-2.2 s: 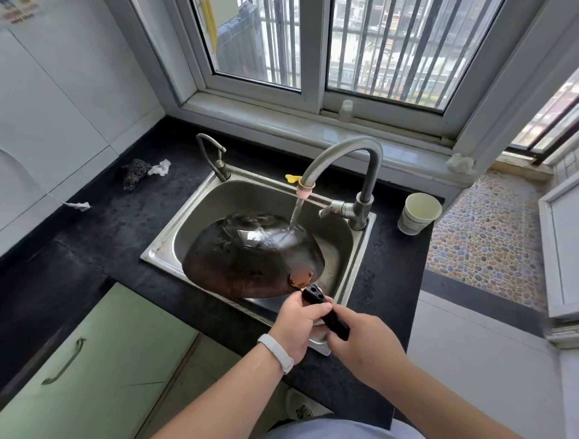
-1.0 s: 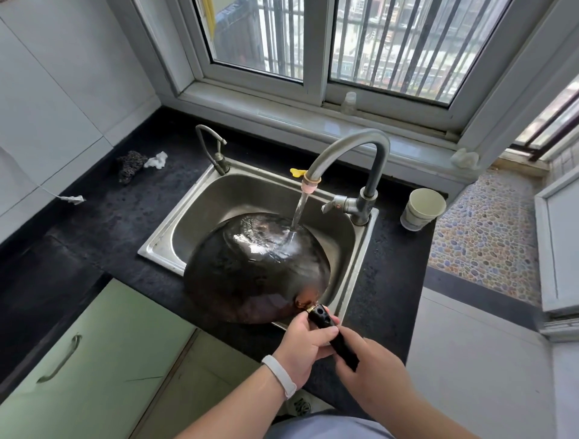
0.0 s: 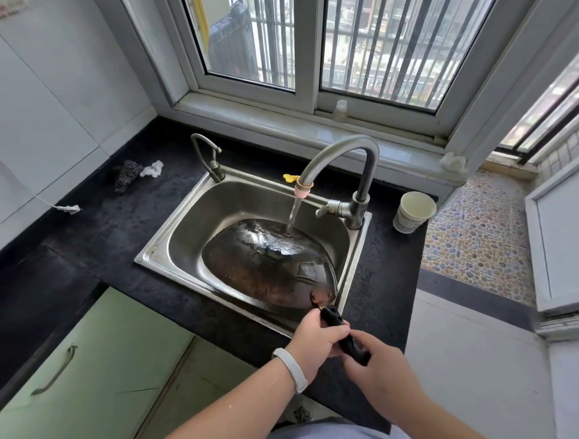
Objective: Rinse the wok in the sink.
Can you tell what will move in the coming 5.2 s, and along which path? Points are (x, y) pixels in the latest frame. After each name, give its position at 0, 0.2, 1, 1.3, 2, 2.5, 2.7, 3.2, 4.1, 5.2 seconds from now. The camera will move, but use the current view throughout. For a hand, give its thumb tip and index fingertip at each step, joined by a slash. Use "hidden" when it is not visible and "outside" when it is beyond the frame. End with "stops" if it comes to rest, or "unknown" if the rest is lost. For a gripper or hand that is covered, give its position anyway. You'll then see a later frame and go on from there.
dark wok with black handle: (270, 264) (270, 259) (291, 245) (293, 245) (264, 252) (229, 228) (221, 221) (205, 229) (202, 242) (233, 239)
left hand: (346, 330)/(342, 322) (344, 322)/(339, 317) (355, 323)/(346, 316) (353, 323)/(345, 317) (326, 309)/(321, 308) (292, 278)/(285, 271) (288, 275)/(284, 267) (282, 280)/(273, 274) (262, 303)/(254, 291) (325, 213)/(325, 211)
right hand: (343, 362)/(333, 334) (340, 353)/(328, 337) (348, 354)/(337, 337) (346, 352)/(335, 340) (316, 343)/(309, 340) (288, 315)/(281, 311) (284, 312)/(279, 311) (279, 303)/(272, 306) (278, 324)/(276, 322) (295, 315)/(293, 309)

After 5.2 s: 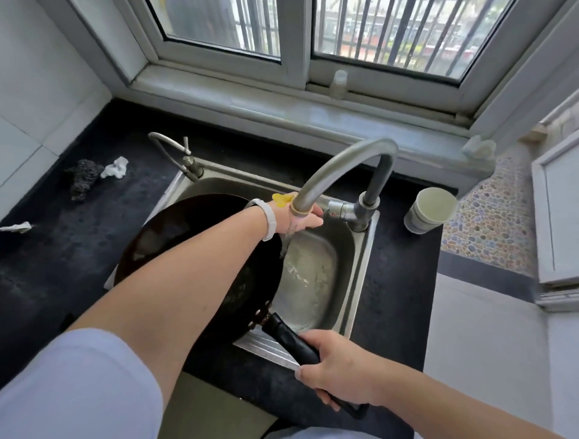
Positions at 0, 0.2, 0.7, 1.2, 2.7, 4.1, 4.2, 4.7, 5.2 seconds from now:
dark wok with black handle: (213, 276) (215, 272) (212, 257) (222, 261) (196, 283) (159, 304) stops
metal faucet lever: (324, 211) (326, 211) (330, 216) (334, 221) stops
left hand: (326, 226)/(325, 221) (332, 228)/(330, 219) (328, 228)/(330, 221) (347, 247)/(338, 224) (277, 334)/(274, 333) (267, 354)/(241, 356) (267, 355)/(240, 357) (263, 355)/(231, 349) (263, 369)/(242, 352)
right hand: (297, 370)/(294, 363) (298, 364)/(294, 354) (296, 360)/(291, 349) (299, 363)/(291, 350) (275, 399)/(273, 391) (271, 437)/(271, 422) (270, 437)/(276, 425) outside/(273, 438) (261, 425)/(258, 427)

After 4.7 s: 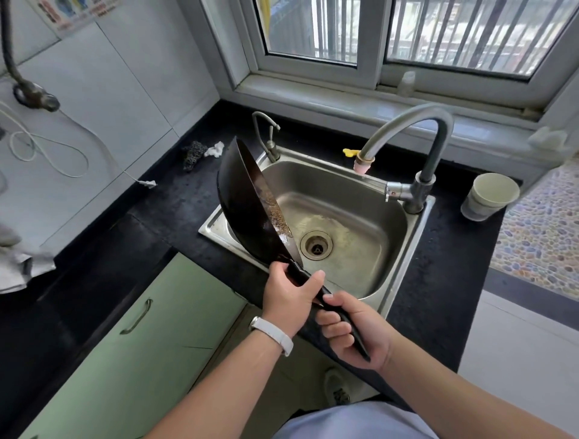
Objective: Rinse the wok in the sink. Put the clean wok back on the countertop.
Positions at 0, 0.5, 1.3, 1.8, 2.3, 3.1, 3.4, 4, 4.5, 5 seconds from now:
dark wok with black handle: (256, 206) (254, 210) (257, 222) (230, 287) outside hidden hidden hidden hidden hidden
left hand: (321, 271)/(295, 267) (322, 275)/(305, 269) (364, 297)/(341, 277) (384, 341)/(353, 324) outside/(281, 437) unknown
right hand: (320, 305)/(326, 311) (316, 311)/(314, 310) (374, 332)/(353, 319) (404, 382)/(379, 371) outside unknown

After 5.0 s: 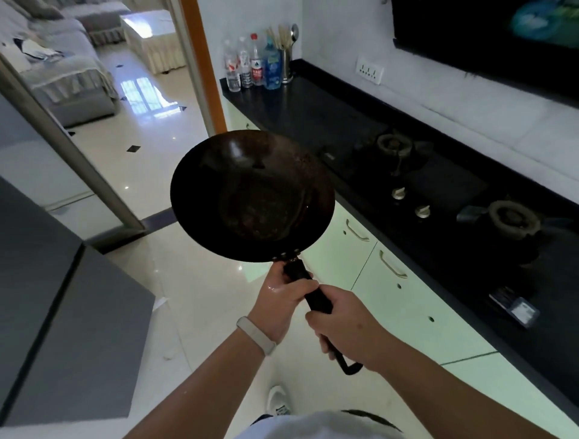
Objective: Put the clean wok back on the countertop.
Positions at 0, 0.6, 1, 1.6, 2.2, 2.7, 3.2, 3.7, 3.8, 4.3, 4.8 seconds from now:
dark wok with black handle: (252, 196) (264, 122) (283, 88) (280, 71) (298, 77) (322, 81) (327, 85) (326, 81) (326, 81) (326, 79) (327, 86)
left hand: (315, 283)/(306, 269) (301, 187)/(297, 182) (312, 140)/(307, 138) (301, 119)/(300, 114) (306, 118)/(306, 115) (324, 118)/(324, 117) (326, 119)/(327, 120) (318, 114)/(319, 113) (314, 117)/(317, 118) (293, 118)/(295, 117) (266, 97)/(263, 97)
right hand: (312, 317)/(308, 313) (296, 204)/(293, 202) (307, 152)/(304, 149) (294, 122)/(292, 122) (294, 119)/(292, 119) (312, 122)/(313, 122) (316, 124)/(318, 123) (313, 118)/(316, 117) (313, 115)/(319, 115) (297, 117)/(301, 108) (285, 100)/(284, 95)

